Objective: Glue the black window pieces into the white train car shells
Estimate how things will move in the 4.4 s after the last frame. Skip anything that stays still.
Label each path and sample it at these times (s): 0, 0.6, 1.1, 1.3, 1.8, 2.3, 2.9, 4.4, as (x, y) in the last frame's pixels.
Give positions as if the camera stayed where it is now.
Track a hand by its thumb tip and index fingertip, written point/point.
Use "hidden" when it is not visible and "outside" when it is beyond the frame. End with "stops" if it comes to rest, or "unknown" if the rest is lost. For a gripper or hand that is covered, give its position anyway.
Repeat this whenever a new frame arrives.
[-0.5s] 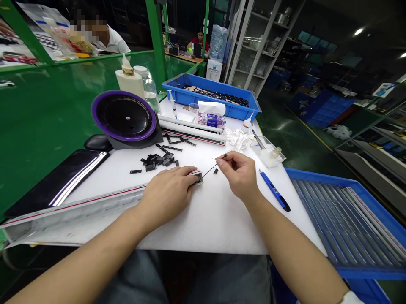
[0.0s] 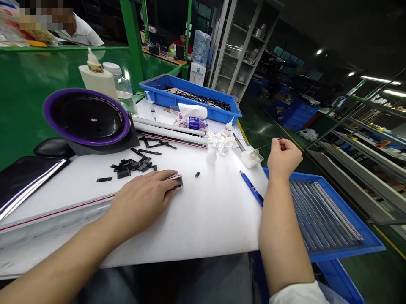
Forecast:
white train car shell with red stripe: (86, 221) (60, 217) (64, 214) (65, 214) (64, 216) (66, 215) (62, 210) (172, 194)
left hand: (176, 188)/(180, 186) (175, 185)/(180, 185) (176, 184)/(180, 184) (175, 184)/(180, 185) (175, 184)/(181, 184) (177, 184)/(181, 184) (178, 182)/(180, 184) (107, 213)/(99, 178)
right hand: (277, 140)/(273, 144) (203, 169)/(200, 166) (204, 176)/(199, 171) (207, 177)/(199, 172) (198, 177)/(197, 177) (200, 175)/(200, 177) (203, 175)/(201, 178) (121, 213)/(115, 218)

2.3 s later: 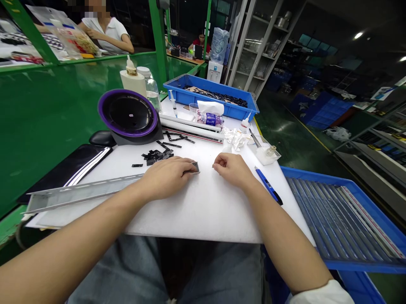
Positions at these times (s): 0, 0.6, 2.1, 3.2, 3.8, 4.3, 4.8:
white train car shell with red stripe: (113, 187) (110, 183) (192, 178) (192, 173) (189, 177) (188, 174) (210, 178)
white squeeze glue bottle: (227, 147) (227, 147) (227, 147) (227, 148) (225, 141) (230, 134) (176, 163)
left hand: (195, 172)/(198, 172) (196, 170)/(197, 173) (140, 190)/(136, 160) (136, 189)/(148, 186) (151, 186)/(144, 188) (155, 181)/(150, 179) (154, 182)/(146, 181)
right hand: (216, 165)/(215, 168) (218, 165)/(216, 168) (151, 190)/(147, 193) (222, 156)/(223, 147) (219, 137)/(223, 132) (225, 132)/(220, 131) (148, 158)/(154, 166)

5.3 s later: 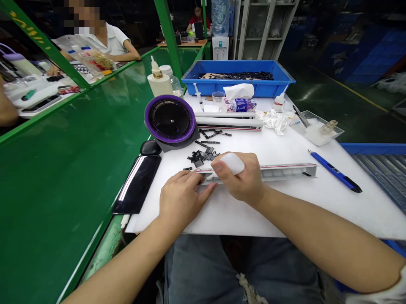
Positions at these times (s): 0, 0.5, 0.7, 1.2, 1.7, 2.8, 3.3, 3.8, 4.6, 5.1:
white train car shell with red stripe: (263, 173) (261, 173) (260, 172) (259, 172) (260, 172) (262, 172) (262, 172) (250, 175) (245, 176) (244, 174)
white squeeze glue bottle: (230, 165) (226, 166) (225, 165) (226, 165) (226, 164) (229, 162) (229, 163) (294, 108) (259, 138) (259, 138)
right hand: (211, 163)/(218, 177) (208, 164)/(219, 178) (209, 164)/(220, 179) (209, 163)/(221, 179) (209, 163)/(224, 178) (212, 161)/(230, 177) (212, 162)/(229, 178) (295, 105)/(279, 108) (262, 143)/(263, 131) (332, 118)/(334, 119)

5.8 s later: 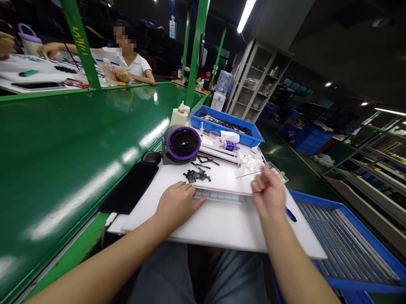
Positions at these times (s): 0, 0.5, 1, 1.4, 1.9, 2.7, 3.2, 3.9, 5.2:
white train car shell with red stripe: (225, 196) (238, 197) (228, 195) (229, 195) (231, 194) (227, 195) (230, 195) (235, 185) (230, 190)
thin needle applicator: (251, 174) (206, 192) (250, 185) (296, 170) (283, 169) hidden hidden hidden hidden
left hand: (204, 197)/(193, 197) (201, 196)/(195, 195) (204, 197)/(194, 196) (204, 197)/(193, 197) (204, 195)/(193, 196) (198, 195)/(193, 193) (199, 195)/(193, 195) (209, 188)/(192, 160) (219, 196)/(217, 187)
right hand: (266, 169)/(266, 174) (206, 191)/(203, 194) (259, 187)/(258, 184) (306, 163)/(304, 166) (283, 168)/(286, 167) (250, 205)/(250, 191) (252, 206)/(252, 193) (256, 202)/(257, 190) (253, 175)/(243, 185)

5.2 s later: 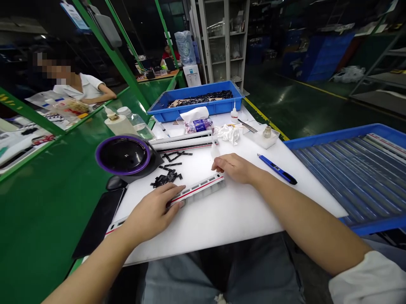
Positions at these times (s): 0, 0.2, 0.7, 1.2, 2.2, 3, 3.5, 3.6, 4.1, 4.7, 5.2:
white train car shell with red stripe: (178, 198) (175, 203) (179, 202) (164, 205) stops
small black window piece: hidden hidden hidden hidden (214, 161) (219, 168) (221, 171) stops
small black window piece: hidden hidden hidden hidden hidden hidden (191, 163) (196, 163) (214, 152) (229, 157) (219, 157)
left hand: (183, 201)/(186, 187) (184, 205)/(186, 189) (185, 208)/(191, 191) (177, 168)/(180, 163) (211, 165)/(215, 169) (223, 156)/(223, 161) (198, 151)/(198, 147) (200, 151)/(197, 151) (212, 153)/(205, 157) (227, 162)/(232, 163) (166, 174)/(167, 182)
right hand: (214, 158)/(213, 173) (220, 152)/(216, 166) (225, 146)/(219, 159) (226, 145)/(218, 163) (214, 156)/(215, 157) (219, 155)/(221, 159) (219, 167)/(218, 168) (217, 162)/(215, 159) (216, 153)/(216, 153) (227, 153)/(232, 157) (221, 153)/(223, 158)

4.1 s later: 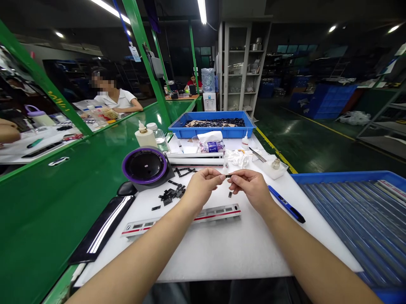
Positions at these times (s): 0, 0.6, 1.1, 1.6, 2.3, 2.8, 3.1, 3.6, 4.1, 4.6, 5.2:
white train car shell with red stripe: (193, 217) (193, 217) (193, 217) (164, 222) (141, 232) (142, 236) (148, 229) (167, 211) (171, 210) stops
white squeeze glue bottle: (226, 170) (226, 170) (226, 170) (226, 170) (226, 170) (226, 170) (225, 174) (231, 165) (237, 167) (228, 175) (228, 175)
small black window piece: (228, 176) (243, 182) (232, 181) (231, 189) (211, 202) (213, 202) (213, 202) (212, 194) stops
left hand: (227, 177)/(219, 179) (240, 187)/(244, 189) (179, 189)/(178, 196) (208, 218)/(216, 202) (192, 215)/(199, 210) (204, 211)/(211, 206) (205, 209)/(213, 205) (205, 201)/(213, 199) (207, 203)/(213, 200) stops
right hand: (231, 177)/(230, 177) (241, 179)/(245, 183) (234, 178)/(235, 182) (232, 186)/(234, 189) (217, 207)/(216, 210) (239, 169)/(239, 165) (221, 176)/(220, 168) (228, 163)/(226, 155) (232, 159)/(229, 172) (219, 171)/(224, 185) (219, 171)/(223, 185)

